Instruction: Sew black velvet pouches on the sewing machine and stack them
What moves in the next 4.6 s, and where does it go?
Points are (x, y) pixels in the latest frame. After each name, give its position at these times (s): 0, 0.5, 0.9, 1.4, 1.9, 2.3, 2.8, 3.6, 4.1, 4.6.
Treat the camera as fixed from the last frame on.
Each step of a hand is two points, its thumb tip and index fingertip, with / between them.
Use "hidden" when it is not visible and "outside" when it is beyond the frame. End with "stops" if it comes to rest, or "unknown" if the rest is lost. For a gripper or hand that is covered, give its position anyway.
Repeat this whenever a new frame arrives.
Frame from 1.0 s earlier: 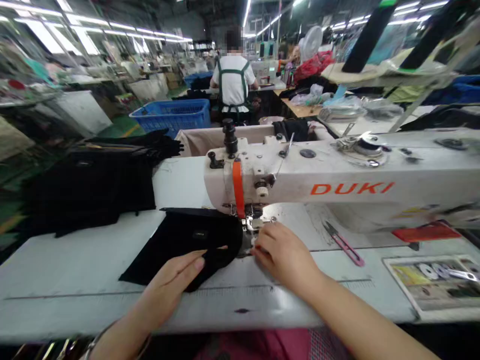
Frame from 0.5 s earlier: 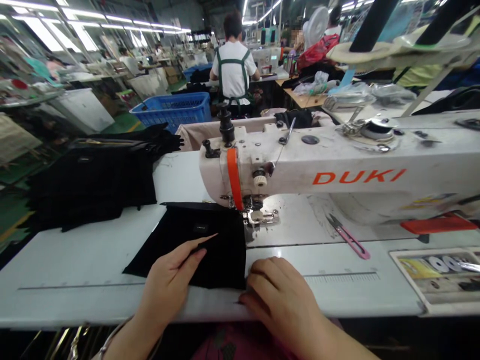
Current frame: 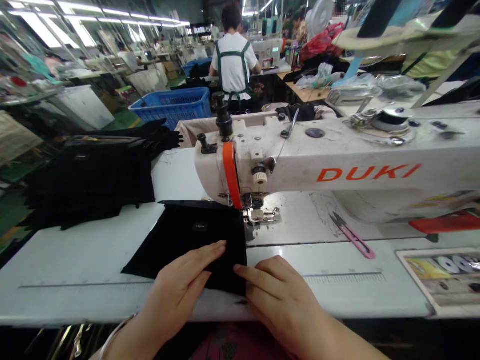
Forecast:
black velvet zipper pouch: (192, 245) (195, 242) (194, 243) (195, 227) (195, 229) (195, 228) (196, 219) (197, 193) (196, 188) (183, 262)
left hand: (206, 268)/(224, 248) (220, 278)/(246, 264) (228, 287)/(251, 272) (227, 265)/(245, 255) (231, 276)/(245, 276) (231, 280)/(246, 279) (232, 264)/(245, 265) (235, 220)/(243, 220) unknown
right hand: (251, 292)/(251, 302) (249, 296)/(243, 296) (251, 303)/(246, 306) (250, 286)/(239, 283) (253, 290)/(243, 288) (254, 288)/(244, 284) (253, 274)/(239, 265) (254, 244)/(244, 229) (253, 243)/(242, 230) (252, 243)/(242, 232)

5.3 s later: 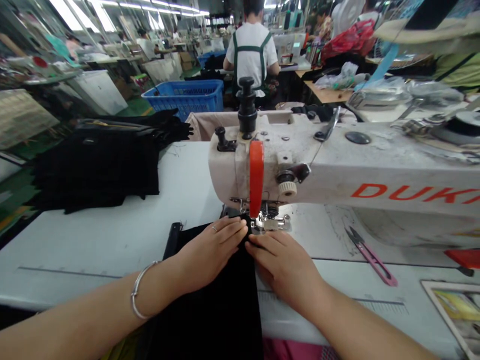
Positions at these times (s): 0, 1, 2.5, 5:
black velvet zipper pouch: (206, 295) (200, 295) (199, 279) (215, 182)
left hand: (234, 249)/(248, 236) outside (225, 332)/(254, 306) (238, 212)/(245, 216)
right hand: (257, 256)/(244, 247) outside unknown

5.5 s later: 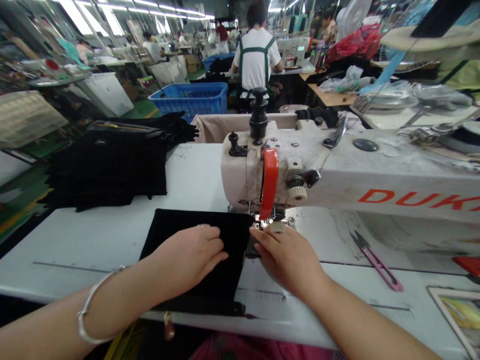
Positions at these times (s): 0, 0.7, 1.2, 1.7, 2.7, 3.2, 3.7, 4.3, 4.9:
black velvet zipper pouch: (193, 260) (202, 272) (202, 271) (201, 271) (202, 237) (209, 211) (209, 207) (211, 213) (212, 204)
left hand: (226, 253)/(226, 250) (247, 239)/(254, 230) (239, 321)/(255, 291) (242, 315)/(255, 292) (249, 281)/(256, 264) (250, 249)/(253, 237) (245, 240)/(251, 240) (250, 243)/(256, 241) (250, 232)/(255, 235)
right hand: (260, 244)/(252, 230) (272, 253)/(258, 245) (267, 303)/(269, 322) (264, 301)/(267, 315) (260, 270)/(250, 264) (263, 245)/(253, 235) (273, 232)/(282, 240) (263, 249)/(256, 247) (264, 241)/(258, 241)

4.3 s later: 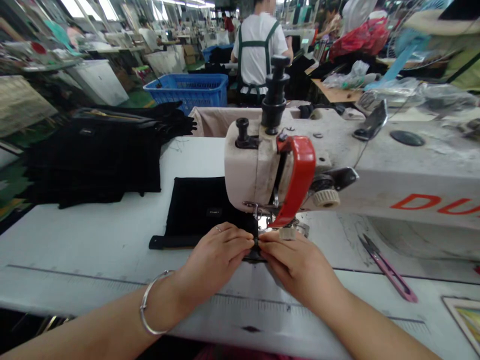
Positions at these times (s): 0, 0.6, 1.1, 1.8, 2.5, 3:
black velvet zipper pouch: (209, 212) (210, 203) (211, 199) (210, 198) (209, 199) (200, 202)
left hand: (251, 247)/(258, 243) (251, 234)/(256, 237) (253, 227)/(254, 231) (252, 224)/(256, 226) (249, 221)/(254, 224) (246, 223)/(252, 225)
right hand: (266, 252)/(257, 250) (267, 244)/(260, 243) (268, 236)/(259, 231) (268, 232)/(258, 229) (266, 230)/(257, 230) (260, 230)/(257, 233)

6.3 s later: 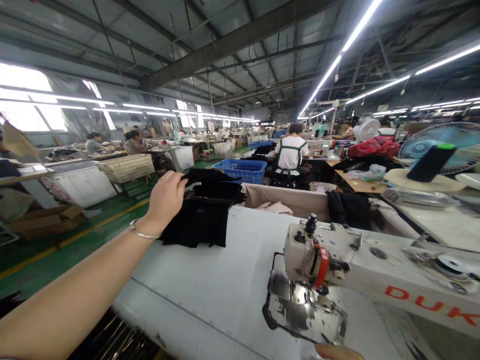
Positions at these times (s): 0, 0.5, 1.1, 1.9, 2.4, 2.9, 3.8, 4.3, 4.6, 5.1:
black velvet zipper pouch: (209, 183) (227, 325) outside outside outside (244, 296) (252, 304) (254, 300) (257, 298) (262, 305)
left hand: (187, 182)/(186, 182) (242, 309)/(244, 284) (251, 327)/(254, 318) (254, 335)/(257, 341) (258, 315)/(257, 316) (286, 272)/(283, 266) (284, 302)/(296, 298) (289, 312)/(297, 301) outside/(300, 352) (267, 334)/(284, 331)

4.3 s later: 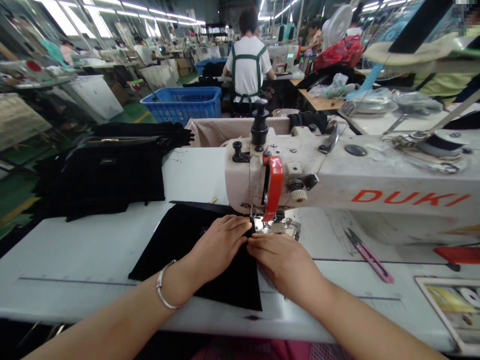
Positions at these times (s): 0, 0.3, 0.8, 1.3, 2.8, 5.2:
black velvet zipper pouch: (201, 250) (201, 248) (205, 254) (206, 252) (206, 253) (191, 210)
left hand: (247, 243)/(255, 230) (228, 301)/(255, 277) (220, 275)/(238, 266) (222, 284)/(244, 274) (245, 314)/(261, 313) (236, 216)/(239, 215)
right hand: (259, 259)/(244, 253) (300, 249)/(283, 239) (268, 325)/(267, 309) (264, 318)/(260, 302) (271, 328)/(257, 317) (262, 253)/(250, 241)

